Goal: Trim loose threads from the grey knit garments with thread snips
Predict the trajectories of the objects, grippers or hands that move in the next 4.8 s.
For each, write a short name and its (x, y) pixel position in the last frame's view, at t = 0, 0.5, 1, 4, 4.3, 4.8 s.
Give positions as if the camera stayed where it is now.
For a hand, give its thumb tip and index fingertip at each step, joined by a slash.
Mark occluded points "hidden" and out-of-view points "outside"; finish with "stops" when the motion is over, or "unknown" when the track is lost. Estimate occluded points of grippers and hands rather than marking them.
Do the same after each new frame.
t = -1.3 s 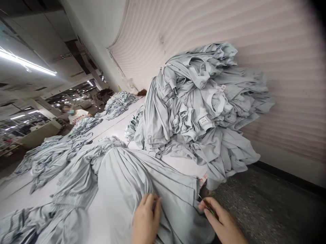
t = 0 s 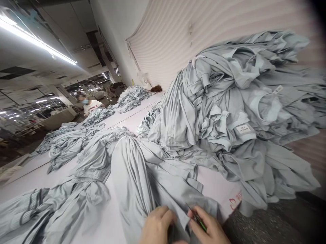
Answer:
green thread snips: (198, 219) (196, 218) (193, 218) (191, 229) (187, 230) (217, 208)
left hand: (185, 239)/(175, 226) (170, 222)/(173, 233) unknown

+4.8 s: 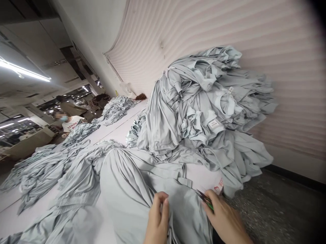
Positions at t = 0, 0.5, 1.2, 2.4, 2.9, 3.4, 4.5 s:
green thread snips: (206, 200) (207, 204) (203, 219) outside outside (206, 236) (213, 219)
grey knit garment: (145, 200) (149, 197) (146, 205) hidden (146, 209) (146, 206) (146, 210)
left hand: (167, 201)/(170, 205) (198, 218)/(193, 212) (174, 221)/(176, 226) unknown
right hand: (205, 203)/(206, 202) (201, 202)/(200, 206) (197, 217)/(193, 211) outside outside (203, 237)/(196, 233) (209, 220)/(207, 213)

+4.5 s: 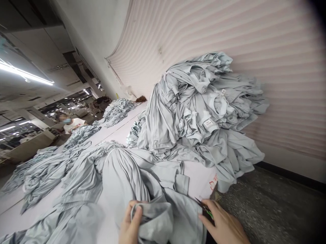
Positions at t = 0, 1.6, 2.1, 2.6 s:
green thread snips: (207, 209) (194, 237) (192, 233) (188, 223)
right hand: (203, 210)/(201, 205) (187, 237)/(179, 233) (185, 237)/(177, 235) (184, 226)/(178, 224)

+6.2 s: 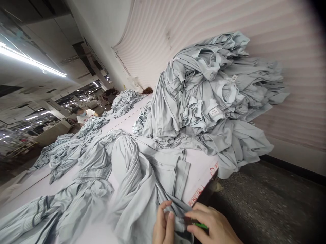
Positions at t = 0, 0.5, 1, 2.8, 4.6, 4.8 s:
green thread snips: (198, 224) (197, 224) (206, 212) (194, 212) (178, 167) (176, 169)
grey knit garment: hidden (146, 189) (146, 190) (145, 189) (142, 175) (141, 170)
right hand: (192, 226)/(184, 219) (195, 225)/(187, 217) (198, 212)/(194, 205) (191, 213)/(186, 212) (175, 169)/(173, 170) (173, 169)/(171, 170)

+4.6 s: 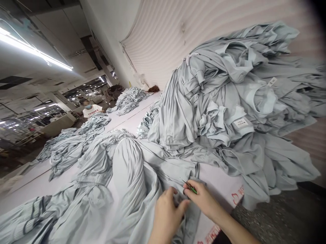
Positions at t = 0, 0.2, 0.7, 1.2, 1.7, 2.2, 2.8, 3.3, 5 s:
green thread snips: (191, 188) (190, 191) (185, 200) (187, 208) (182, 199) (183, 199) (183, 200) (188, 181) (179, 212)
grey knit garment: (148, 193) (146, 186) (148, 183) (147, 182) (147, 182) (147, 183) (146, 182) (146, 181) hidden
left hand: (181, 198)/(177, 196) (174, 197)/(179, 202) (166, 210)/(170, 212) unknown
right hand: (187, 190)/(185, 191) (185, 190)/(183, 191) (187, 200)/(180, 198) (182, 205)/(175, 204) (183, 200)/(178, 201) (179, 201)/(174, 200) (180, 201)/(174, 200) (187, 181)/(186, 185) (175, 212)/(169, 210)

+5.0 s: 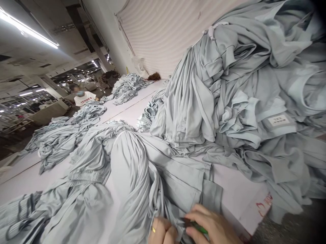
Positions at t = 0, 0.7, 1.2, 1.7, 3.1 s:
green thread snips: (197, 227) (198, 224) (192, 220) (201, 205) (201, 205)
right hand: (192, 227)/(184, 223) (190, 223)/(184, 225) (189, 220)/(181, 213) (197, 203)/(192, 200) (201, 207)/(194, 208)

